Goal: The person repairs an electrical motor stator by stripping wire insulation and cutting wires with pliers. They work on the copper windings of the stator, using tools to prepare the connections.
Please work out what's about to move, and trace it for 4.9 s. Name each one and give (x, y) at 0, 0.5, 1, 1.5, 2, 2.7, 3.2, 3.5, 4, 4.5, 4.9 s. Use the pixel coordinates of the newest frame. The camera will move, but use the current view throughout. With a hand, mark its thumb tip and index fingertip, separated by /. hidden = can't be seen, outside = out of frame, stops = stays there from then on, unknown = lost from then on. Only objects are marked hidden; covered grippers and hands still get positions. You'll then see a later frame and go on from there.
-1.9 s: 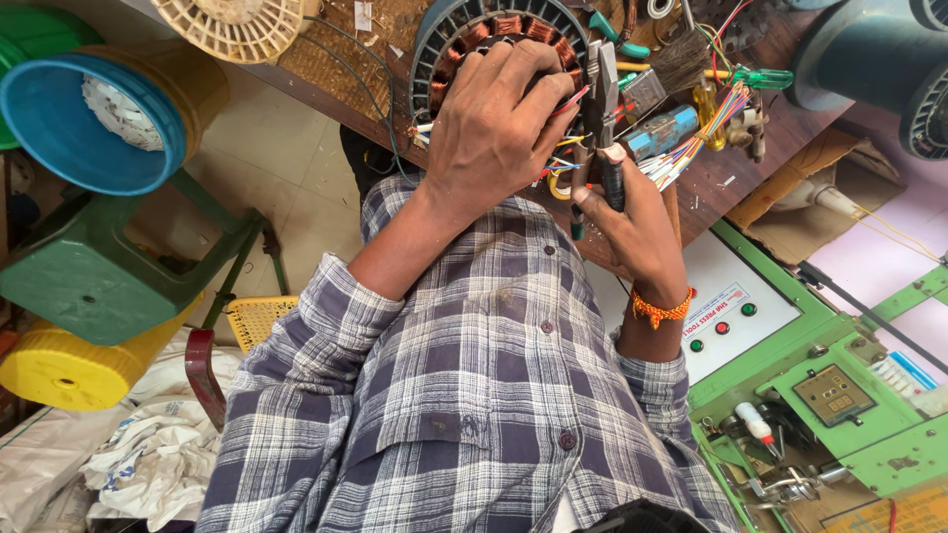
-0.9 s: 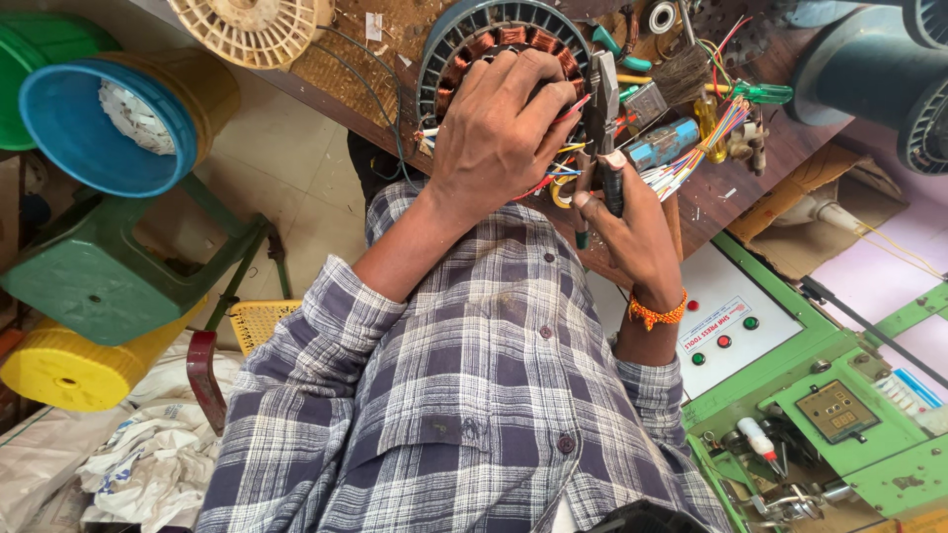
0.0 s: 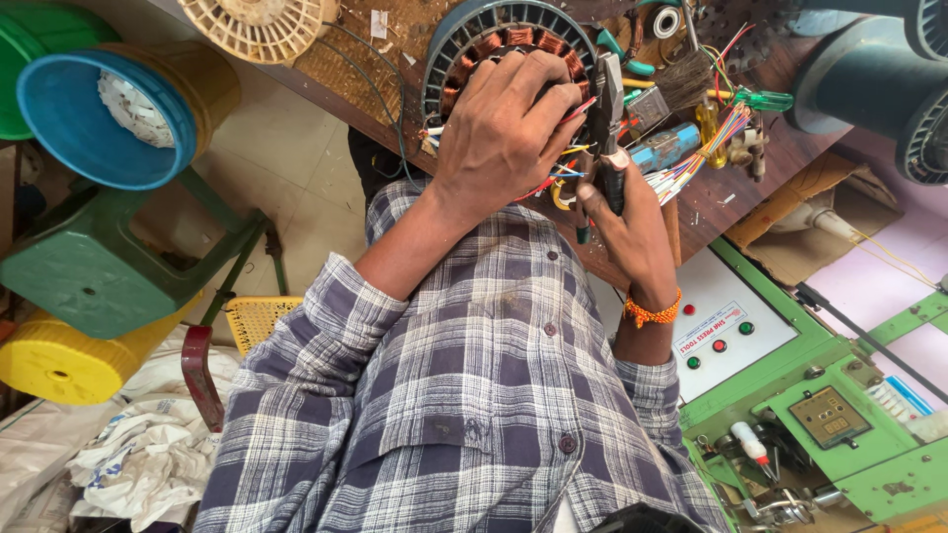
large combination pliers with pink and black handles: (606, 139) (604, 138) (667, 129) (694, 101) (712, 144) stops
yellow-handled wire stripper: hidden hidden hidden (596, 125) (596, 125) (596, 125) (596, 125) (596, 125) (596, 125) (596, 125) (587, 106)
red stator lead wire with white sleeve: (582, 107) (581, 108) (577, 111) (565, 110) (557, 100) (561, 106) (562, 101) (566, 101) (560, 100) (557, 107) (549, 106)
left hand: (585, 114)/(572, 96) (585, 116)/(569, 99) (584, 115)/(568, 102) (569, 119)/(562, 103) (560, 113)/(554, 95) (558, 114)/(552, 95) (559, 111)/(552, 95) (556, 108)/(549, 92) (555, 108)/(546, 95) (544, 114)/(533, 107) (539, 121)/(529, 104)
right hand: (580, 186)/(587, 171) (577, 174)/(577, 180) (621, 161)/(618, 153) (670, 110)/(696, 87) (578, 92)/(588, 78) (579, 104)/(597, 103) (579, 95)/(594, 99) (594, 88)/(601, 95) (569, 93)/(588, 92) (654, 88)/(638, 85) (550, 80)/(584, 48)

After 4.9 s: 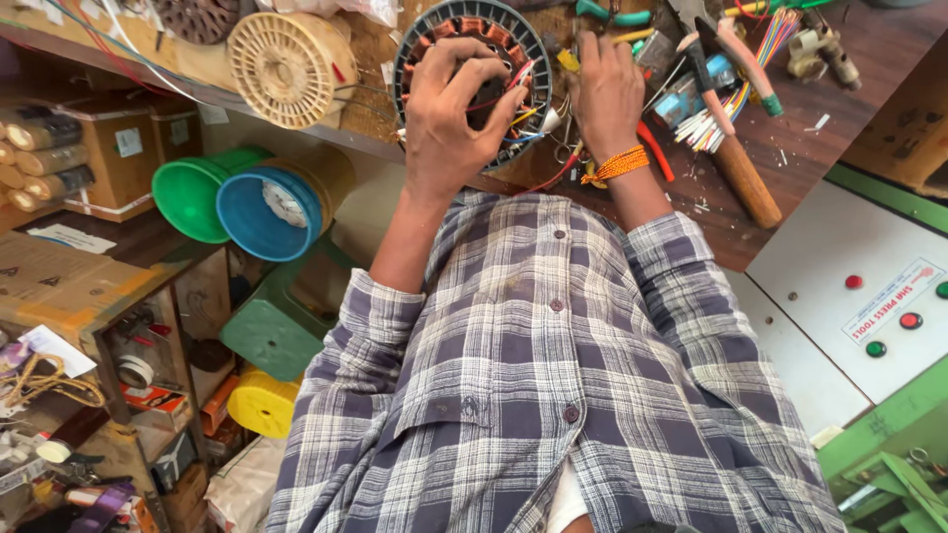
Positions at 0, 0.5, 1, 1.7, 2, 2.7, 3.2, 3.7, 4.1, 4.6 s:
yellow-handled wire stripper: (569, 61) (614, 53) (561, 74) (556, 77) (558, 78) (553, 78) (552, 77) (552, 75) (554, 73) (560, 71)
left hand: (519, 90)/(499, 77) (520, 75)/(504, 71) (525, 74)/(509, 67) stops
right hand: (559, 58)/(581, 13) (633, 58)/(623, 57) (584, 78)/(578, 86) (578, 80)/(573, 87) (580, 80)/(575, 87) (575, 83)/(567, 89) (574, 82)/(566, 89) (573, 82)/(565, 88) (573, 82)/(567, 86) (583, 75)/(575, 82)

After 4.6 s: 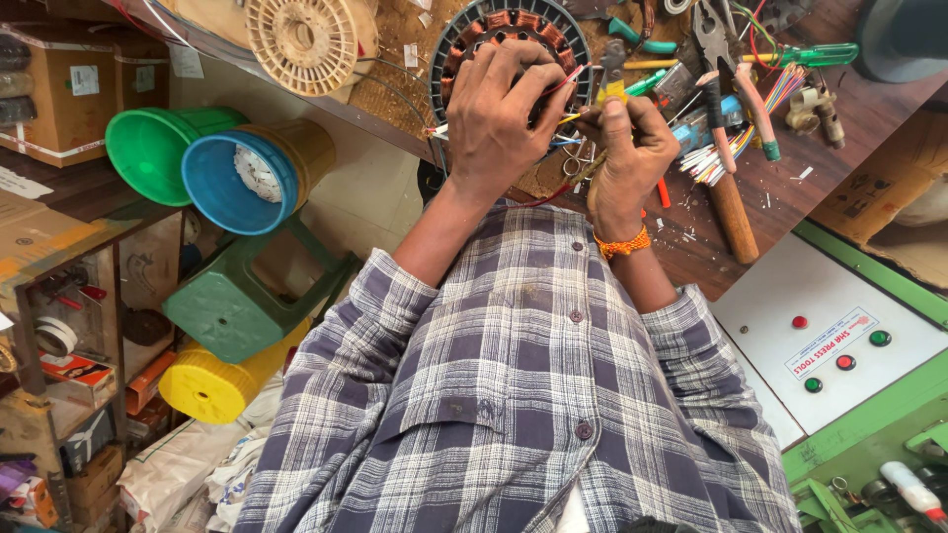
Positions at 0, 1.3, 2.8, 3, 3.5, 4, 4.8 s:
right hand: (613, 99)/(603, 104) (604, 105)/(597, 111) (611, 107)/(606, 115) (613, 107)/(607, 117) (608, 113)/(600, 124) (608, 112)/(603, 119) (611, 109)/(608, 120)

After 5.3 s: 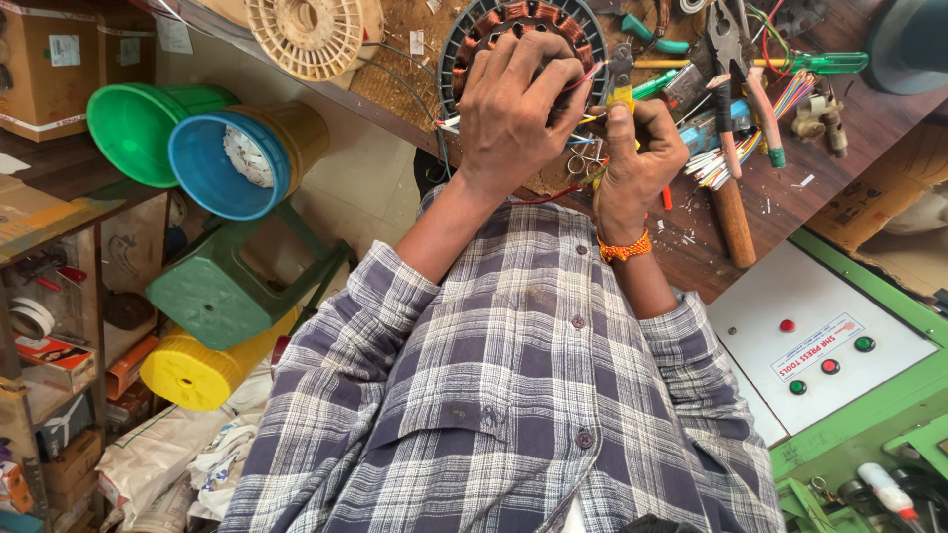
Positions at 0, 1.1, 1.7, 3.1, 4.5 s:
red stator lead wire with white sleeve: (590, 73) (590, 73) (556, 87) stops
left hand: (589, 79)/(571, 77) (589, 81)/(571, 75) (448, 88)/(433, 84) (456, 24)/(464, 13) (535, 37)/(531, 23)
right hand: (618, 104)/(610, 114) (622, 101)/(613, 113) (629, 79)/(626, 87) (651, 212)/(634, 224) (644, 212)/(627, 220)

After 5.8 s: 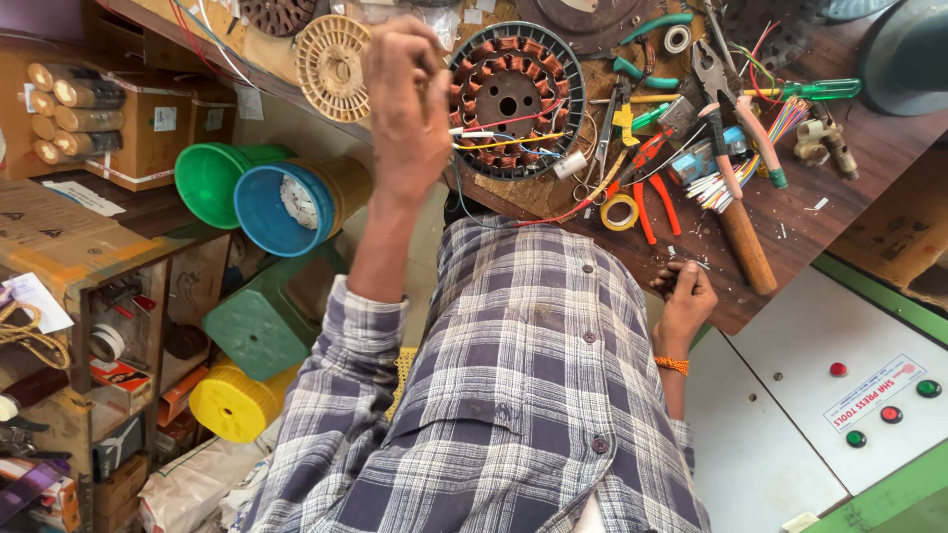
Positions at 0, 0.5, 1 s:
red stator lead wire with white sleeve: (539, 114) (559, 104) (536, 114)
left hand: (457, 64)/(437, 53) (554, 104)/(549, 87) (496, 82)/(475, 56)

